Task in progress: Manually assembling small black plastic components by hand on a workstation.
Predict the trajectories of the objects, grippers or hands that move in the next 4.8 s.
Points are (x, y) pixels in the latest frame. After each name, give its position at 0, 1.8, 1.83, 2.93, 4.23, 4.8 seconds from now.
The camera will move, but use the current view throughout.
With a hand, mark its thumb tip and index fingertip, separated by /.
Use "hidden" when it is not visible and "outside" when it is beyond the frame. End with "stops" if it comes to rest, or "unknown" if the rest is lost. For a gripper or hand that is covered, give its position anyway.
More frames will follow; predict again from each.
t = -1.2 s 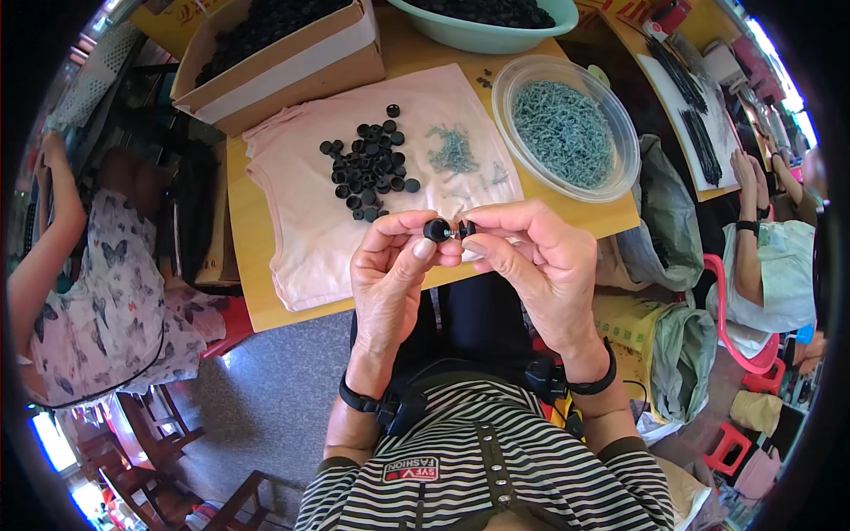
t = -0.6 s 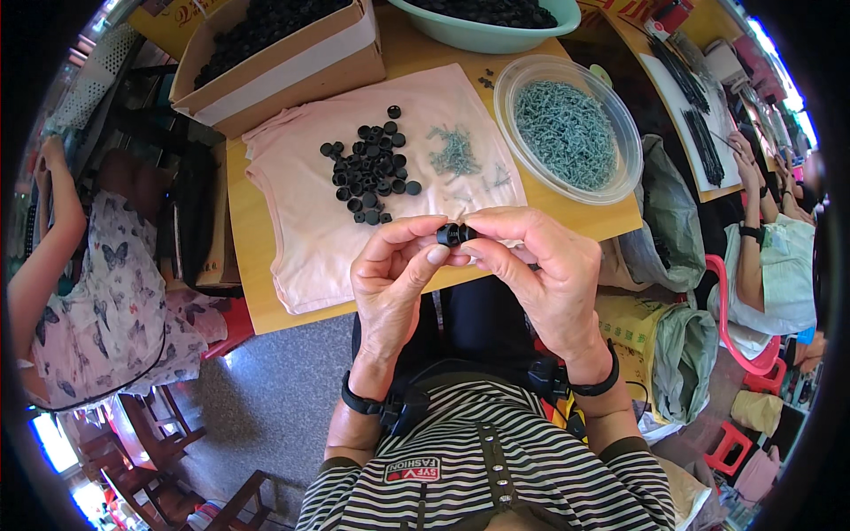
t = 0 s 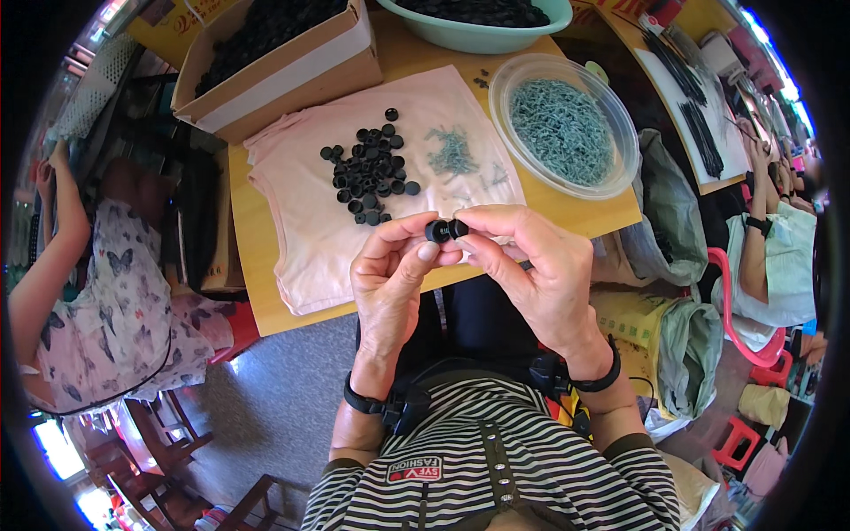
black round plastic cap: (437, 231) (451, 230) (453, 230) (471, 50) hidden hidden
small black plastic insert: hidden hidden hidden hidden (388, 205) (448, 245)
left hand: (431, 249)/(425, 214) (448, 251)/(438, 221) (448, 251)/(437, 221) (358, 209)/(376, 195) (362, 241)/(363, 228) (434, 257)/(437, 244)
right hand: (472, 245)/(472, 215) (478, 243)/(474, 213) (476, 246)/(472, 213) (479, 65)/(484, 53) (400, 214)/(401, 201) (465, 259)/(458, 234)

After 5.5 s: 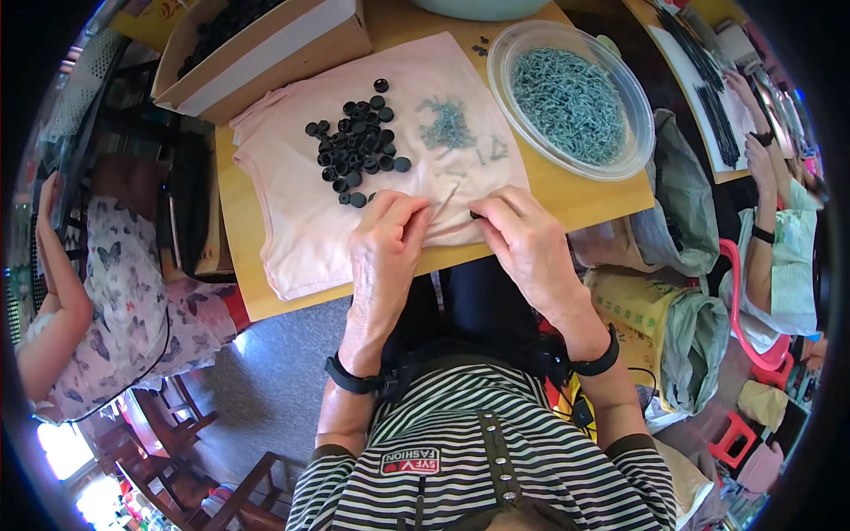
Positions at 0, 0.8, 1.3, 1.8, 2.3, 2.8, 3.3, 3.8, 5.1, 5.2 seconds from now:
black round plastic cap: (401, 165) (401, 165) (401, 165) (401, 165) (401, 165) (401, 165) (402, 164) (420, 183) (443, 238) (438, 236)
small black plastic insert: (475, 214) (487, 222) (487, 229) (488, 231) (480, 239) (475, 236) (471, 202) (470, 190) (490, 219) (477, 229)
tiny pale blue pin: hidden (475, 232) (477, 240) (475, 241) (470, 242) (468, 234) (469, 211) (466, 193) (473, 228) (460, 234)
left hand: (424, 213)/(422, 205) (466, 239)/(463, 234) (462, 249)/(459, 244) (458, 250)/(455, 245) (456, 261)/(447, 257) (459, 250)/(454, 241) (400, 176)/(394, 159) (416, 199)/(409, 172) (439, 255)/(430, 215) (431, 254)/(425, 217)
right hand: (490, 222)/(484, 209) (507, 222)/(483, 208) (505, 234)/(484, 218) (505, 234)/(484, 218) (494, 247)/(480, 228) (488, 244)/(475, 221) (488, 210)/(472, 194) (483, 203)/(469, 183) (506, 236)/(492, 203) (496, 243)/(487, 210)

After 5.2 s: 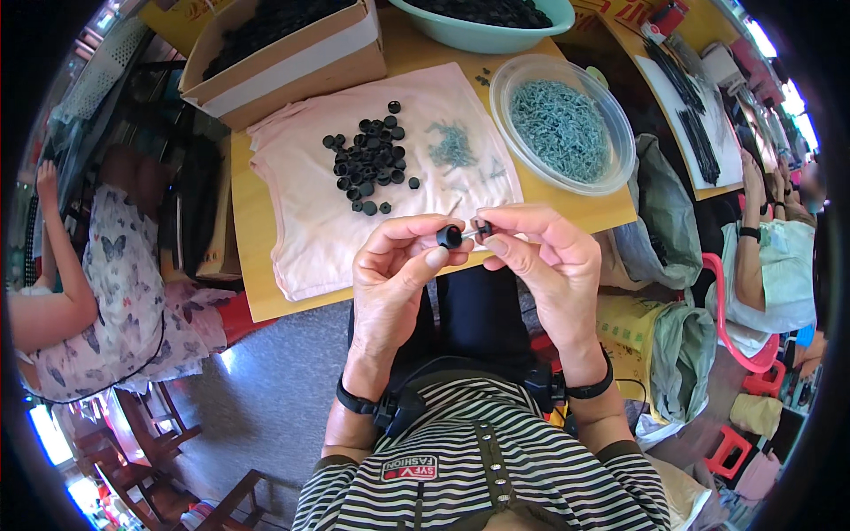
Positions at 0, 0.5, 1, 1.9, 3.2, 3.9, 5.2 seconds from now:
black round plastic cap: (449, 236) (452, 235) (459, 230) (464, 226) hidden hidden hidden
small black plastic insert: (413, 182) (413, 182) (413, 182) (413, 182) (413, 182) (477, 207) (479, 220)
left hand: (442, 253)/(437, 220) (439, 251)/(435, 218) (447, 251)/(446, 219) (459, 245)/(450, 220) (370, 227)/(371, 218) (442, 200)/(440, 189) (448, 236)/(442, 218)
right hand: (500, 241)/(492, 213) (485, 246)/(481, 222) (488, 246)/(480, 217) (473, 242)/(475, 205) (440, 141)/(441, 129) (482, 218)/(484, 203) (499, 224)/(478, 211)

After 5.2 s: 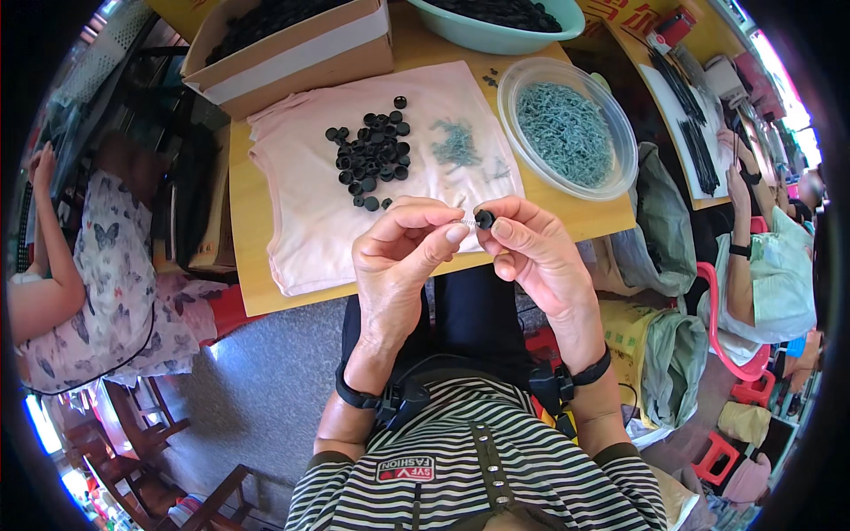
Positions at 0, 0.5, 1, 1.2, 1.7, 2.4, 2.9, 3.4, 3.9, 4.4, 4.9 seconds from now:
black round plastic cap: (371, 203) (371, 203) (371, 203) (371, 205) (397, 211) (464, 240) (463, 238) (468, 240) (472, 238) (472, 234) (469, 232)
small black plastic insert: (485, 219) (458, 232) (451, 230) (453, 226) (458, 219) (507, 230) (506, 236) (494, 237) (489, 235) (482, 231) (475, 224)
tiny pale blue pin: (469, 223) (453, 237) hidden hidden hidden (489, 237) (486, 240) hidden hidden hidden hidden
left hand: (453, 234)/(448, 215) (439, 248)/(437, 234) (406, 239)/(400, 216) (373, 222)/(368, 200) (397, 226)/(384, 200) (453, 254)/(449, 221) (448, 253)/(449, 221) (456, 258)/(450, 223) (465, 259)/(455, 223) (465, 255)/(455, 224) (462, 250)/(454, 226)
right hand: (504, 224)/(483, 210) (476, 238)/(464, 227) (466, 235)/(455, 226) (466, 233)/(456, 221) (473, 232)/(460, 213) (523, 236)/(503, 216) (516, 249)/(506, 217) (499, 253)/(502, 225) (506, 249)/(500, 217) (492, 251)/(490, 213) (476, 243)/(482, 209)

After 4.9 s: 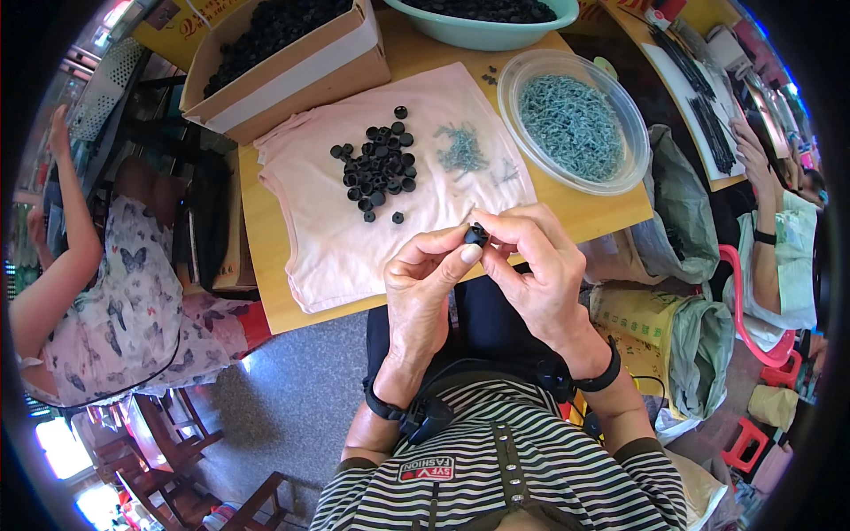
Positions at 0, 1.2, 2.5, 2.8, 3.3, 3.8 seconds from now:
small black plastic insert: (369, 216) (369, 216) hidden hidden (511, 216) (488, 224)
left hand: (470, 255)/(461, 232) (368, 229)/(364, 218) (494, 190)/(487, 186) (491, 189)/(485, 186) (482, 191)/(477, 189) (471, 236)/(465, 234)
right hand: (485, 247)/(485, 214) outside (518, 242)/(507, 214) (517, 240)/(513, 227) (516, 231)/(512, 215) (515, 218)/(488, 210)

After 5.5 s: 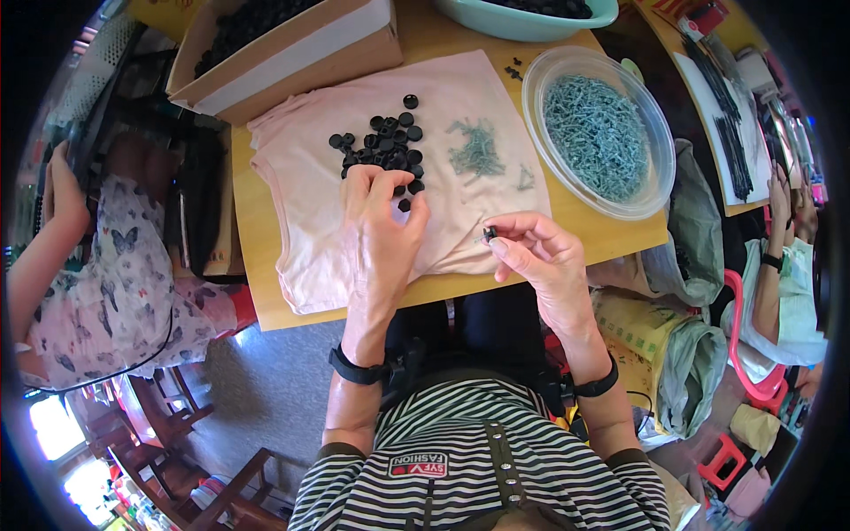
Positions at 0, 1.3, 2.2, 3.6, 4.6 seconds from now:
small black plastic insert: (490, 234) (499, 261) (509, 255) (530, 256) (502, 289)
black round plastic cap: hidden (461, 264) (468, 278) (478, 270) (473, 285)
tiny pale blue pin: hidden (490, 265) (500, 263) (525, 265) (488, 291)
left hand: (416, 200)/(408, 181) (458, 283)/(449, 248) (461, 296)/(454, 260) (465, 287)/(464, 250) (459, 302)/(460, 261)
right hand: (500, 246)/(492, 226) (519, 271)/(499, 244) (529, 274)/(510, 235) (550, 268)/(526, 233) (516, 302)/(517, 277)

